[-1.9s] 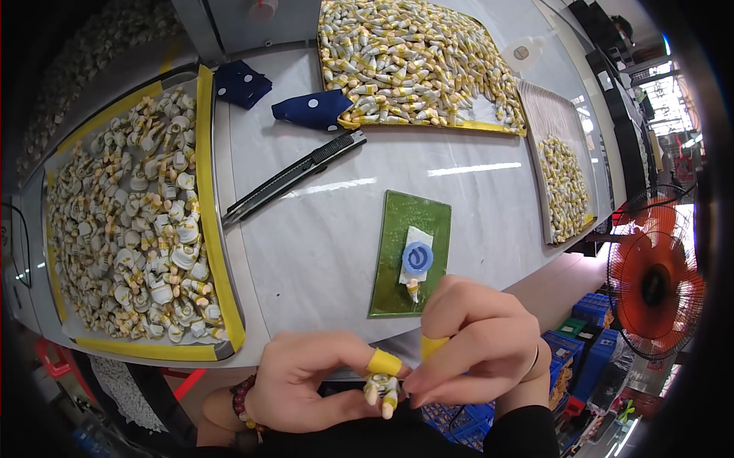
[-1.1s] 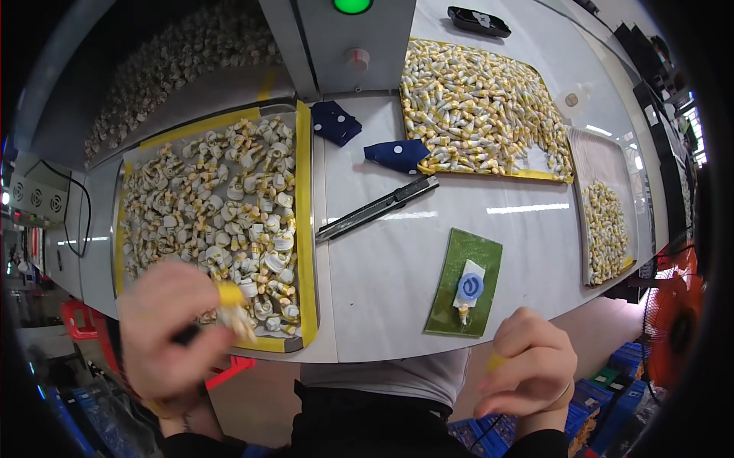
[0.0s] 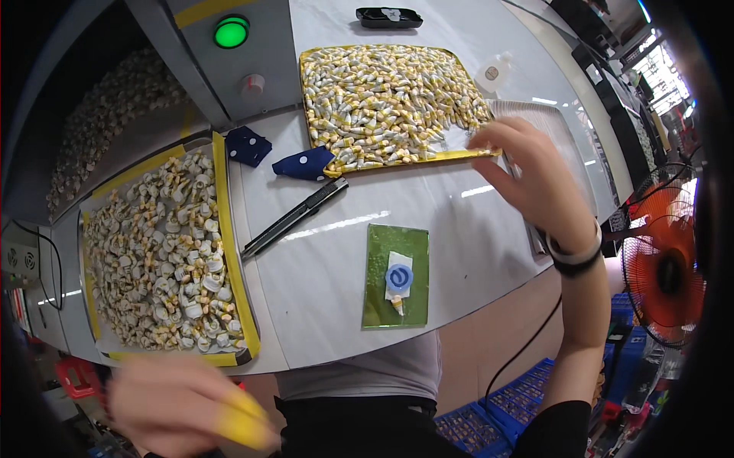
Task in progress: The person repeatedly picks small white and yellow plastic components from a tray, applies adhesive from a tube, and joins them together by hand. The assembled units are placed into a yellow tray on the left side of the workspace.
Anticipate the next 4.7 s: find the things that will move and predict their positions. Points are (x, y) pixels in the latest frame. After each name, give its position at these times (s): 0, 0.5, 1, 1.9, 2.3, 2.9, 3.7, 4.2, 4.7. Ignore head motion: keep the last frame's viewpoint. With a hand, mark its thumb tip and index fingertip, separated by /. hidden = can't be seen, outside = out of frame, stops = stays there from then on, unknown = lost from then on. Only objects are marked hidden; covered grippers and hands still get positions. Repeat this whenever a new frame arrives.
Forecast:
white and yellow figurine torso: hidden (341, 389) (347, 390) (348, 357) (371, 376) (391, 373) (372, 368) (369, 377) (358, 375)
small white and yellow figurine arm: hidden hidden hidden (390, 283) hidden hidden (437, 326) (432, 283) (412, 281)
left hand: (229, 403)/(245, 388) (347, 407)/(364, 383) (331, 404)/(369, 384) (336, 372)/(367, 350) (376, 394)/(383, 362) (393, 390)/(396, 361) (379, 387)/(384, 355) (365, 397)/(381, 366) (342, 380)/(373, 370)
right hand: (486, 172)/(485, 155) (466, 141)/(460, 130) (464, 144)/(464, 135) (442, 285)/(424, 263) (415, 297)/(402, 275) (417, 304)/(401, 283) (452, 323)/(444, 318) (454, 292)/(443, 279) (439, 296)/(425, 275)

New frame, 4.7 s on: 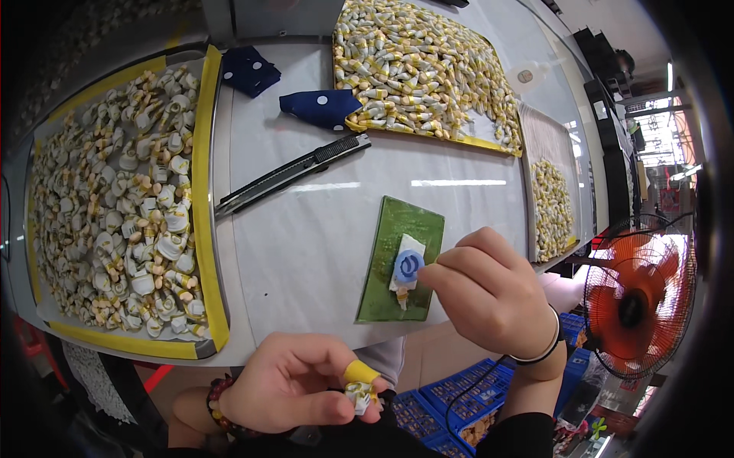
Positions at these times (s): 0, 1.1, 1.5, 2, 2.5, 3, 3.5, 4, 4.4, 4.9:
white and yellow figurine torso: (359, 397) (382, 408) (392, 402) (385, 401) (371, 415) (347, 411) (333, 411) (325, 418) (329, 420) (340, 412)
small white and yellow figurine arm: (415, 274) hidden hidden (403, 415) (382, 430) (355, 428) (343, 431) (334, 439) (339, 443) (361, 429)
small white and yellow figurine arm: hidden hidden hidden hidden hidden hidden hidden (417, 264) (410, 264) (417, 371)
left hand: (349, 413)/(368, 385) (371, 392)/(395, 402) (380, 409)/(396, 393) (392, 424)/(395, 378) (381, 444)/(389, 395) (351, 437)/(356, 389) (333, 436)/(354, 394) (320, 448)/(350, 397) (313, 456)/(345, 402) (345, 440)/(344, 397)
right hand: (440, 294)/(434, 270) (403, 386)/(410, 372) (421, 393)/(411, 393) (427, 404)/(420, 412) (598, 221)/(602, 208) (547, 192)/(547, 187) (563, 201)/(564, 192) (447, 282)/(437, 267) (437, 283)/(440, 272) (434, 369)/(443, 356)

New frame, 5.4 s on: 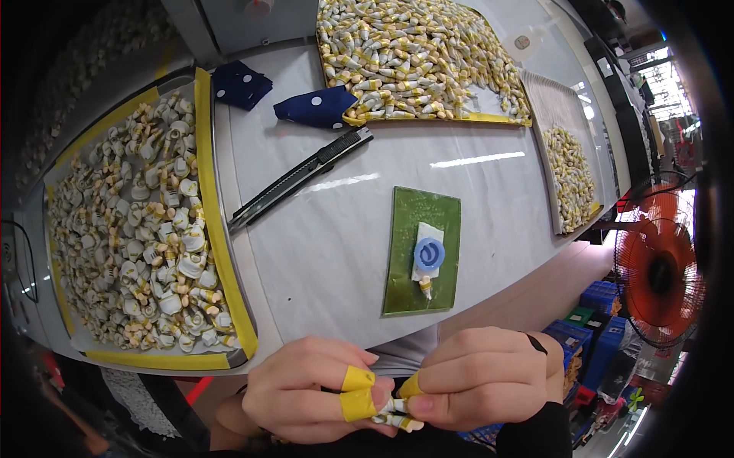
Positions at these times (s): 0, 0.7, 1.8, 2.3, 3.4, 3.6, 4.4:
white and yellow figurine torso: (384, 413) hidden (377, 387) (400, 390) (345, 411) hidden hidden
small white and yellow figurine arm: (405, 423) hidden (361, 380) hidden hidden hidden hidden
small white and yellow figurine arm: (400, 405) hidden (374, 396) (417, 403) hidden hidden hidden
left hand: (392, 415)/(384, 393) (328, 412)/(311, 395) (369, 397)/(370, 364) (397, 407)/(392, 388) (320, 409)/(318, 392) (126, 312)/(108, 270) (73, 203)/(67, 146)
right hand: (414, 401)/(417, 404) (387, 421)/(383, 410) (424, 389)/(421, 378) (423, 397)/(419, 389) (457, 407)/(456, 385) (497, 384)/(485, 360) (507, 345)/(497, 330)

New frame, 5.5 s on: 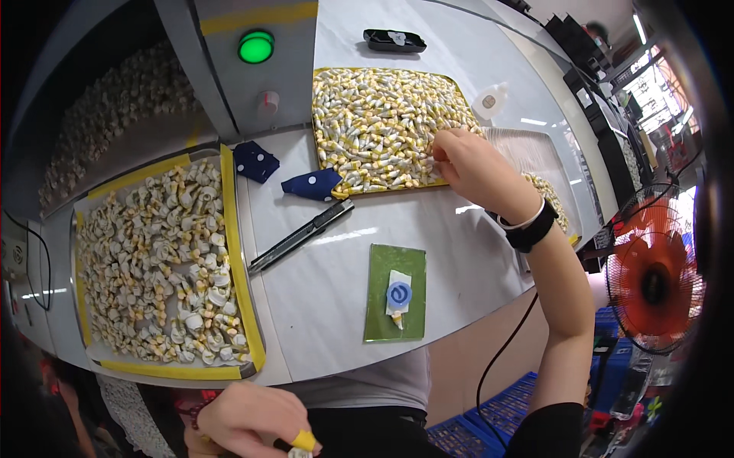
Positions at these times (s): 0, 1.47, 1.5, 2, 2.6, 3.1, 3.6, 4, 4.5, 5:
white and yellow figurine torso: (299, 453) (363, 384) (364, 384) (372, 386) (381, 392) (391, 392) (348, 394) (346, 392) (350, 399) (345, 410)
small white and yellow figurine arm: hidden (406, 302) (408, 307) (375, 382) (390, 390) (402, 396) (362, 407) (361, 405) (366, 413) (362, 423)
small white and yellow figurine arm: hidden hidden hidden hidden hidden hidden hidden hidden (450, 306) (407, 298)
left hand: outside/(313, 447) (345, 373)/(377, 385) (347, 373)/(379, 385) (358, 373)/(380, 390) (364, 379)/(388, 392) (394, 412)/(388, 374) (365, 417)/(350, 377) (365, 410)/(347, 375) (362, 430)/(355, 383) (356, 433)/(345, 391)
right hand: (442, 164)/(442, 160) (436, 310)/(418, 300) (436, 313)/(419, 303) (389, 376)/(379, 373) (395, 382)/(385, 375) (420, 390)/(412, 387) (554, 207)/(555, 188) (528, 203)/(526, 197) (465, 301)/(456, 290) (435, 304)/(421, 295)

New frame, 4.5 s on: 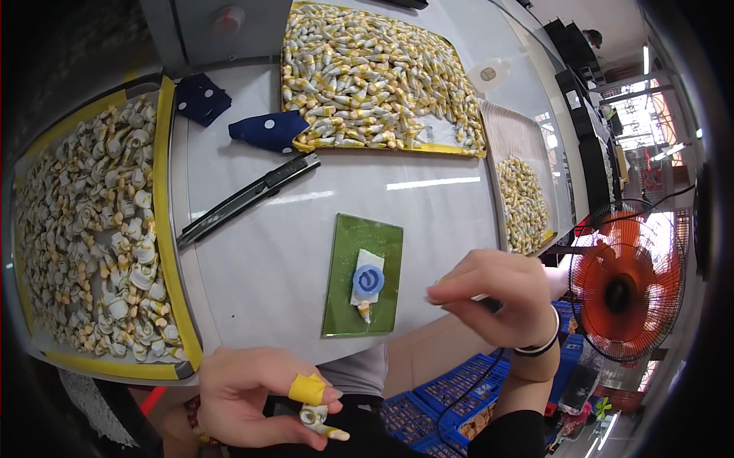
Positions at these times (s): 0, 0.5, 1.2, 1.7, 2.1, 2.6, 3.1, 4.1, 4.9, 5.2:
white and yellow figurine torso: (313, 416) (307, 427) (339, 418) (344, 419) (344, 425) (332, 400) (346, 408) hidden hidden hidden
small white and yellow figurine arm: (334, 433) (330, 443) (361, 428) (365, 427) (364, 433) (326, 411) (346, 412) hidden hidden hidden
small white and yellow figurine arm: (431, 299) (377, 283) (369, 410) (358, 411) (359, 416) (347, 413) (359, 426) hidden hidden hidden
left hand: (331, 452)/(317, 395) (322, 452)/(306, 405) (349, 430)/(340, 402) (351, 429)/(336, 409) (353, 430)/(336, 413) (345, 422)/(334, 382) (347, 427)/(352, 406) (74, 68)/(69, 59) unknown
right hand: (448, 294)/(441, 282) (410, 293)/(395, 282) (371, 402)/(391, 406) (358, 407)/(380, 405) (360, 407)/(381, 409) (367, 413)/(373, 407) (354, 421)/(350, 407) (454, 372)/(461, 358) (476, 139)/(472, 133) (463, 135)/(465, 133)

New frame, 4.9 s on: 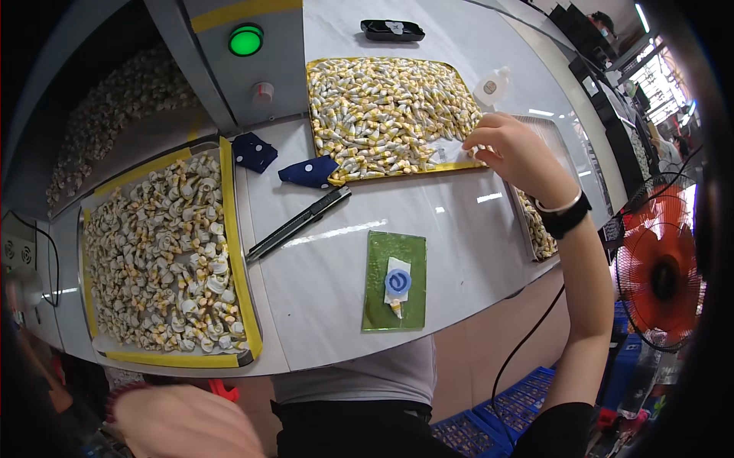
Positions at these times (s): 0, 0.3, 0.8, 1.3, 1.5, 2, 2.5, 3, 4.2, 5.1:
white and yellow figurine torso: hidden (284, 412) (321, 375) (329, 369) (337, 371) (355, 369) (374, 377) (377, 384) (349, 375) (342, 376)
small white and yellow figurine arm: hidden hidden (470, 145) (416, 279) (406, 274) (400, 285) hidden hidden (362, 381) (355, 383)
left hand: outside (265, 426)/(294, 400) (297, 369)/(333, 368) (297, 370)/(357, 359) (315, 376)/(356, 363) (330, 356)/(376, 370) (360, 356)/(384, 378) (364, 366)/(387, 379) (329, 374)/(365, 371) (320, 390)/(359, 365)
right hand: (485, 154)/(479, 149) (476, 152)/(476, 150) (479, 147)/(472, 143) (444, 283)/(429, 268) (436, 288)/(418, 271) (429, 301)/(412, 286) (389, 360)/(379, 355) (397, 365)/(377, 358) (544, 199)/(539, 193) (430, 295)/(420, 282)

